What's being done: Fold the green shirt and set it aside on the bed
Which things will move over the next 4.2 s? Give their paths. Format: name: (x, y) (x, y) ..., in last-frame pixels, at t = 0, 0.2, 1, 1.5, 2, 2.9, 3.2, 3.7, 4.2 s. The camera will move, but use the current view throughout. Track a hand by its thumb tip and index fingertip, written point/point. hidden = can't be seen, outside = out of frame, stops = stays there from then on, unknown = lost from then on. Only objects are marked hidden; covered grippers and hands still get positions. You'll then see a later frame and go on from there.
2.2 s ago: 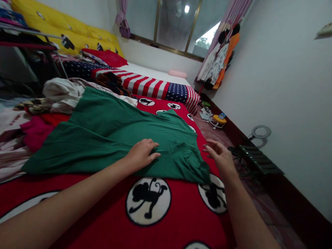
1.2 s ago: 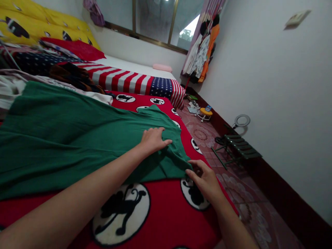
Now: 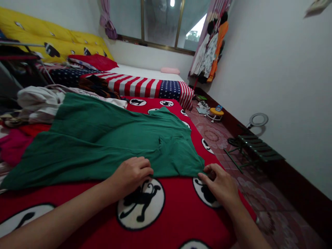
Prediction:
green T-shirt: (112, 144) (110, 142) (115, 141) (114, 146) (118, 149) (106, 144) (105, 145) (117, 149) (120, 151)
left hand: (150, 175)/(150, 176) (147, 169)/(148, 174) (131, 146)/(130, 147) (163, 153)/(163, 140) (162, 154)/(163, 139) (146, 138)/(149, 140) (140, 135)/(144, 139) (86, 119)/(104, 113) (80, 112)/(88, 112)
right hand: (200, 172)/(205, 173) (204, 170)/(206, 172) (181, 138)/(182, 135) (181, 139)/(182, 136) (168, 113)/(171, 110) (169, 134)/(167, 132) (159, 160)/(154, 150) (155, 157)/(153, 155) (156, 153)/(153, 152)

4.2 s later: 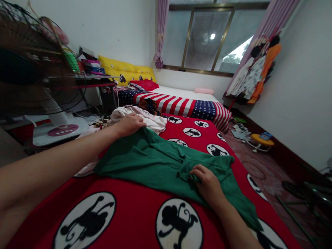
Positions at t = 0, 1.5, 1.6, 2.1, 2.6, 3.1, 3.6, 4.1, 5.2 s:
green T-shirt: (162, 165) (167, 168) (166, 167) (169, 166) (166, 177) (161, 179) (149, 160) stops
left hand: (141, 126)/(145, 126) (127, 139)/(124, 140) (129, 135)/(130, 135) (148, 153)/(149, 143) (177, 160)/(177, 149) (178, 163)/(177, 151) (179, 164)/(177, 151) (194, 183)/(201, 174) (201, 190)/(207, 189)
right hand: (194, 177)/(190, 174) (185, 172)/(186, 175) (183, 174)/(183, 176) (192, 167)/(192, 157) (226, 157)/(231, 157) (228, 157)/(230, 153) (217, 153)/(220, 153) (231, 182)/(231, 182) (235, 177)/(234, 175)

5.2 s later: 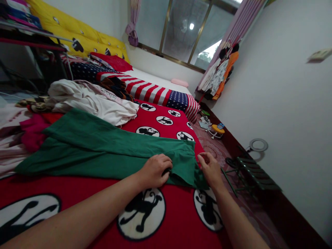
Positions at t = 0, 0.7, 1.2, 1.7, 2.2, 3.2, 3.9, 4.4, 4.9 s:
green T-shirt: (114, 151) (124, 152) (133, 157) (133, 158) (133, 157) (174, 161) stops
left hand: (167, 173)/(173, 170) (169, 172)/(167, 171) (63, 126)/(57, 116) (54, 132)/(51, 132) (64, 140)/(56, 140) (142, 160)/(146, 149) (154, 177)/(153, 177) (139, 176)/(142, 178) (156, 161)/(154, 163)
right hand: (195, 157)/(196, 156) (179, 171)/(179, 171) (178, 170)/(180, 171) (178, 171)/(180, 171) (172, 167)/(172, 163) (193, 149)/(194, 150) (195, 162)/(202, 154) (201, 178)/(202, 169) (197, 161)/(196, 161)

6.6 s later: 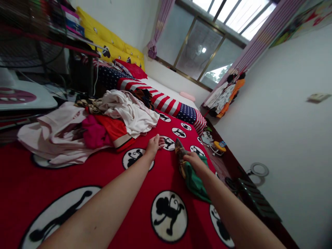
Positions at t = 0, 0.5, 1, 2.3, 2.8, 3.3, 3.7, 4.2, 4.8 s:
green T-shirt: (193, 176) (190, 169) (189, 163) (193, 126) (189, 135) (194, 137) stops
white T-shirt with pink print: (132, 111) (132, 111) (132, 111) (132, 111) (132, 111) (132, 111) (132, 111) (139, 111) (155, 133)
left hand: (159, 133)/(164, 138) (158, 132)/(162, 136) (157, 132)/(160, 135) (165, 137)/(165, 139) (166, 141)/(166, 140) (164, 142)/(167, 142) (144, 124)/(145, 112) (145, 119)/(145, 116) (193, 146)/(194, 143)

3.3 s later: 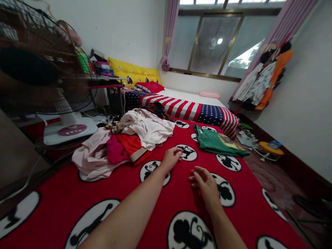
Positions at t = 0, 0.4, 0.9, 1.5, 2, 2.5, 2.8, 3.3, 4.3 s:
white T-shirt with pink print: (149, 127) (149, 127) (151, 124) (165, 145) (167, 154) (164, 154) (157, 156) (158, 187) (155, 176)
navy and orange patterned garment: (157, 110) (157, 110) (157, 110) (157, 110) (157, 110) (157, 110) (157, 110) (166, 142) (159, 129)
left hand: (181, 152)/(184, 151) (156, 136)/(155, 125) (156, 131)/(156, 128) (207, 157)/(209, 153) (153, 136)/(154, 134) (142, 102)/(140, 104) (132, 96)/(137, 96) (183, 160)/(196, 139) (159, 119)/(157, 115)
right hand: (193, 171)/(194, 169) (191, 174)/(190, 173) (191, 173)/(190, 174) (206, 180)/(200, 165) (195, 186)/(186, 172) (195, 183)/(188, 172) (201, 174)/(197, 162) (187, 183)/(185, 172) (184, 189)/(182, 174)

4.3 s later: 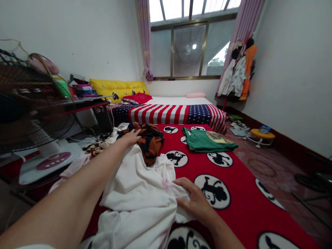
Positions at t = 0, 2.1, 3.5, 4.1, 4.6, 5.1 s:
white T-shirt with pink print: (143, 194) (169, 173) (201, 185) (199, 187) (158, 188) (167, 176)
navy and orange patterned garment: (148, 140) (141, 132) stops
right hand: (175, 201)/(172, 184) (224, 171)/(230, 165) unknown

